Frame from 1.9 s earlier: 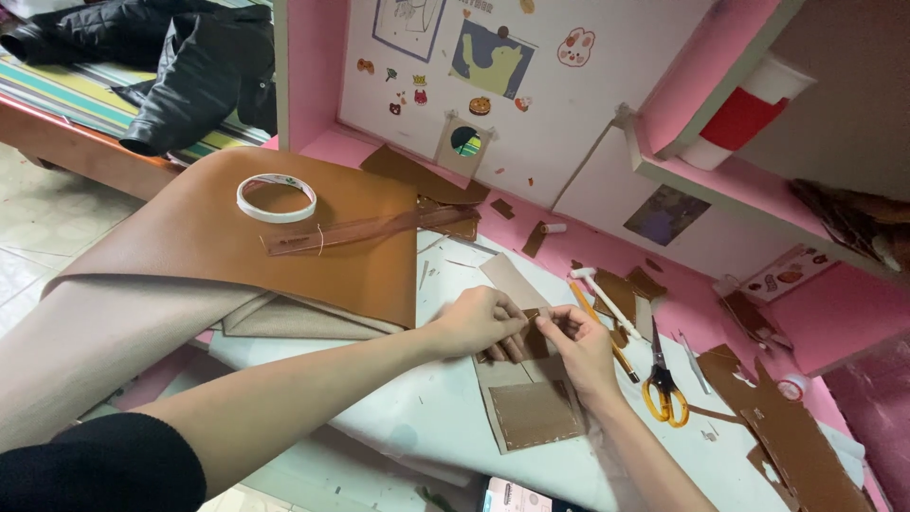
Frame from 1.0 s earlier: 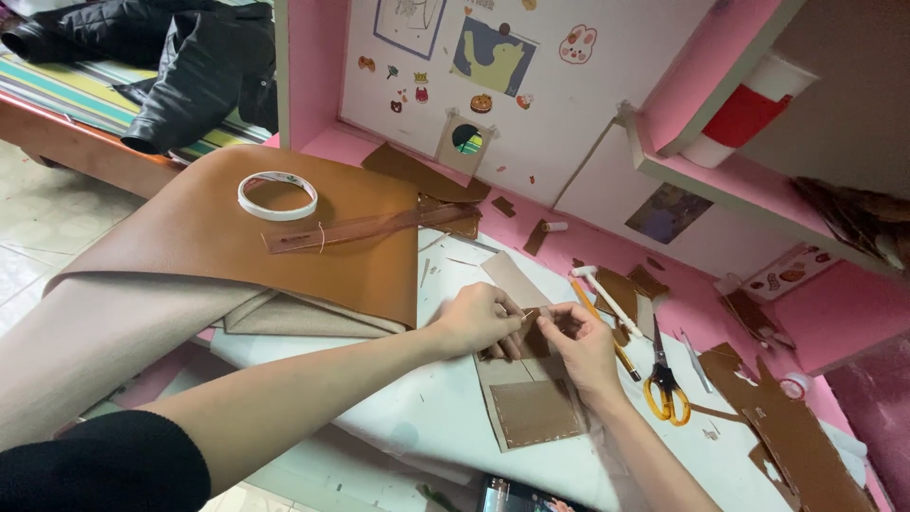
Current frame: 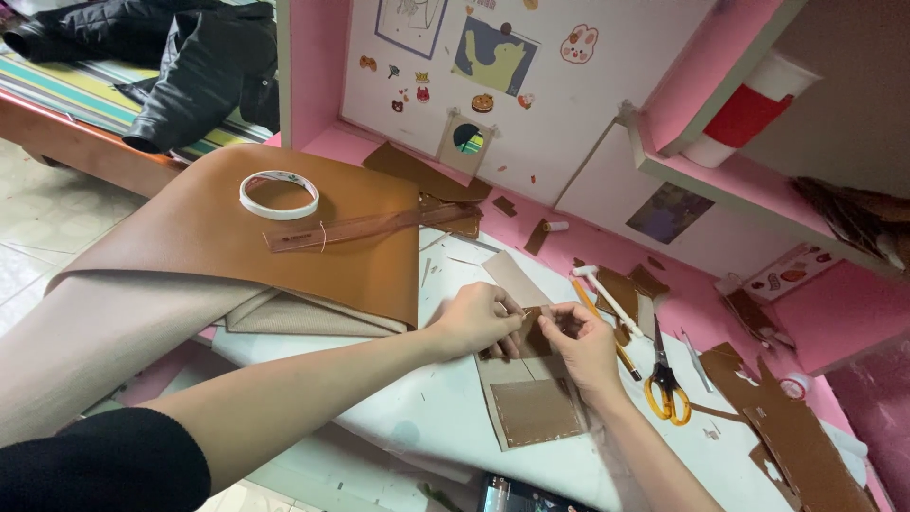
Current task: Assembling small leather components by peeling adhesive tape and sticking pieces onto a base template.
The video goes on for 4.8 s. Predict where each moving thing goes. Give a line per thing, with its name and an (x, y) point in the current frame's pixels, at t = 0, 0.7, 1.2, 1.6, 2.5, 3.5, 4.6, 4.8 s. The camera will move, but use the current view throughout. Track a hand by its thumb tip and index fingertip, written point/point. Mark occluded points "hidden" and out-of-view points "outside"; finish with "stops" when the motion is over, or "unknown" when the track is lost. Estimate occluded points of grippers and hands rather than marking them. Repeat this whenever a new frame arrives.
sewing needle with thread: (528, 311) (527, 311) hidden hidden hidden hidden (493, 286) (507, 292)
left hand: (521, 325)/(520, 324) (523, 323)/(521, 322) (521, 322)/(518, 324) (516, 325)/(518, 323) (526, 326)/(520, 334) (522, 334)/(520, 333) (504, 289)/(504, 285) (511, 298)/(510, 294)

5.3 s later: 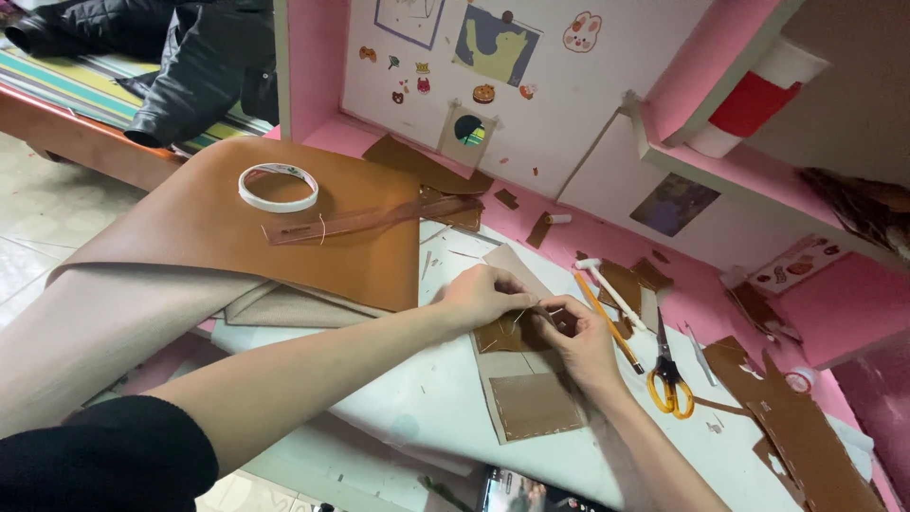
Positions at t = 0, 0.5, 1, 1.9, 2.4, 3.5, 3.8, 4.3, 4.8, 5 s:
sewing needle with thread: (549, 310) (515, 293) (480, 237) (492, 245) (509, 274) (521, 300) stops
left hand: (535, 304)/(525, 300) (517, 281)/(514, 284) (473, 219)/(476, 232) (498, 244)/(501, 243) (511, 280)/(517, 270) (513, 299)/(523, 297) stops

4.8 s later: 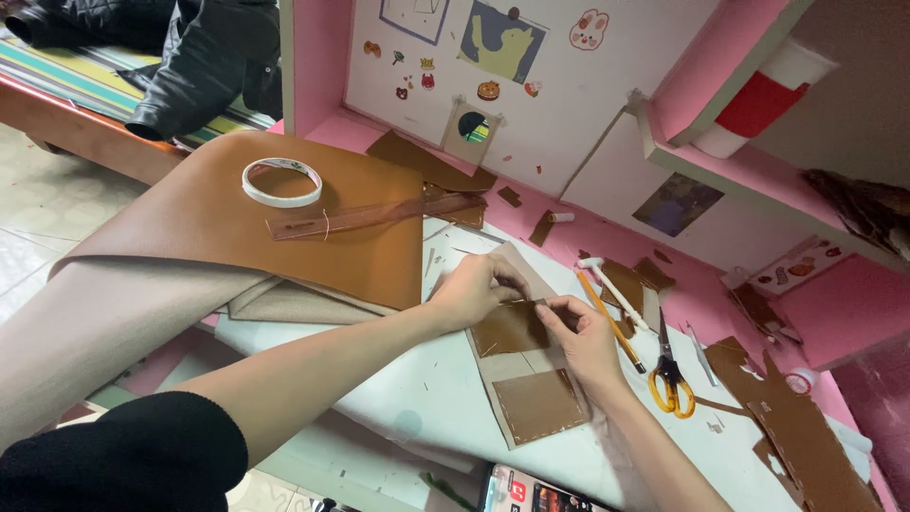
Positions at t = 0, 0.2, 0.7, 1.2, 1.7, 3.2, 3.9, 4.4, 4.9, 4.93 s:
left hand: (514, 301)/(526, 296) (517, 302)/(527, 294) (518, 306)/(531, 297) (516, 306)/(530, 298) (520, 307)/(528, 298) (518, 309)/(529, 302) (517, 305)/(527, 297) (525, 300)/(525, 298) (533, 305)/(538, 294) (534, 306)/(539, 295)

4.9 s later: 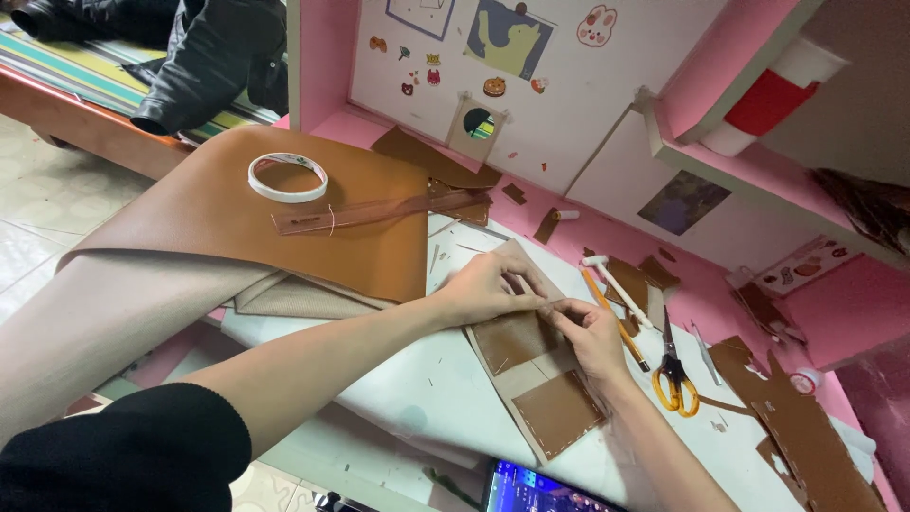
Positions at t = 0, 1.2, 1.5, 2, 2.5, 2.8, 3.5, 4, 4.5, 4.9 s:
sewing needle with thread: hidden (528, 234) (537, 256) (522, 302) (527, 304) (523, 301) (506, 291) (510, 299) (527, 297) (528, 297)
left hand: (537, 304)/(542, 293) (543, 227)/(550, 239) (546, 253)/(552, 257) (522, 301)/(529, 308) (512, 302)/(519, 300) (510, 305)/(517, 300) (513, 307)/(524, 305) (520, 318)/(532, 319) (517, 302)/(522, 296) (515, 306)/(516, 299)

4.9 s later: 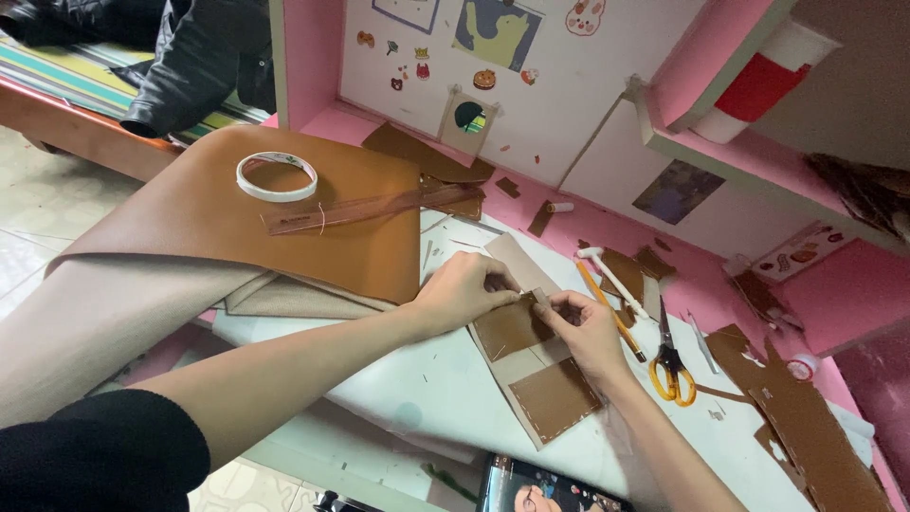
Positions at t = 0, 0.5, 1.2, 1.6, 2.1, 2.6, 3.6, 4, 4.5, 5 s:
left hand: (509, 301)/(511, 294) (509, 301)/(510, 296) (508, 301)/(510, 297) (506, 301)/(509, 298) (517, 296)/(513, 295) (523, 296)/(517, 298) (517, 303)/(513, 312) (517, 249)/(515, 274) (523, 291)/(520, 290) (531, 304)/(531, 296)

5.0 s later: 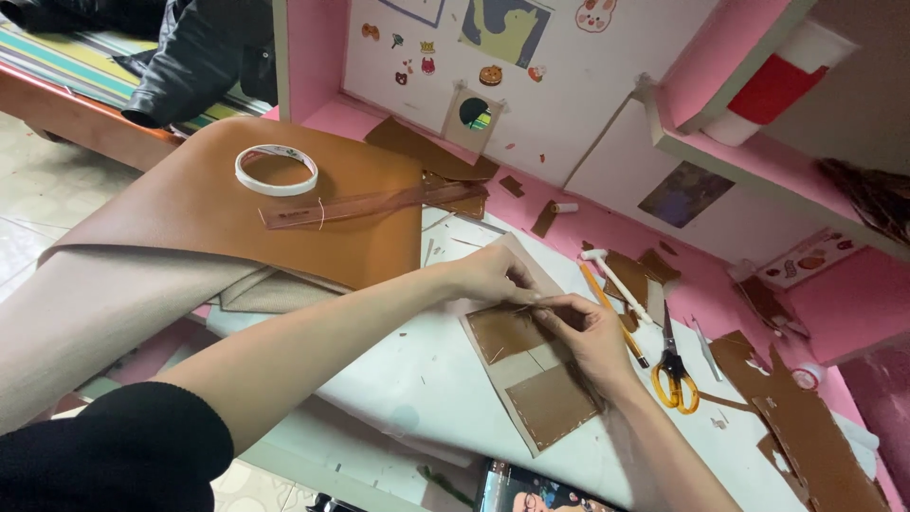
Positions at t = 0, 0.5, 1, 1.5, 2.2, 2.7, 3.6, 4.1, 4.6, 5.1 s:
brown leather wallet panel with pockets: (532, 371) (527, 369) (524, 365) (519, 353) (526, 365) stops
sewing needle with thread: hidden (500, 221) (497, 220) (501, 232) (505, 269) (507, 270) (513, 284) hidden hidden hidden
left hand: (534, 304)/(534, 296) (509, 218)/(511, 229) (506, 216)/(507, 219) (514, 240)/(515, 233) (522, 291)/(533, 285) (518, 292)/(530, 288) (518, 300)/(528, 298) (532, 304)/(531, 299) (525, 294)/(525, 293) (522, 288)/(528, 289)

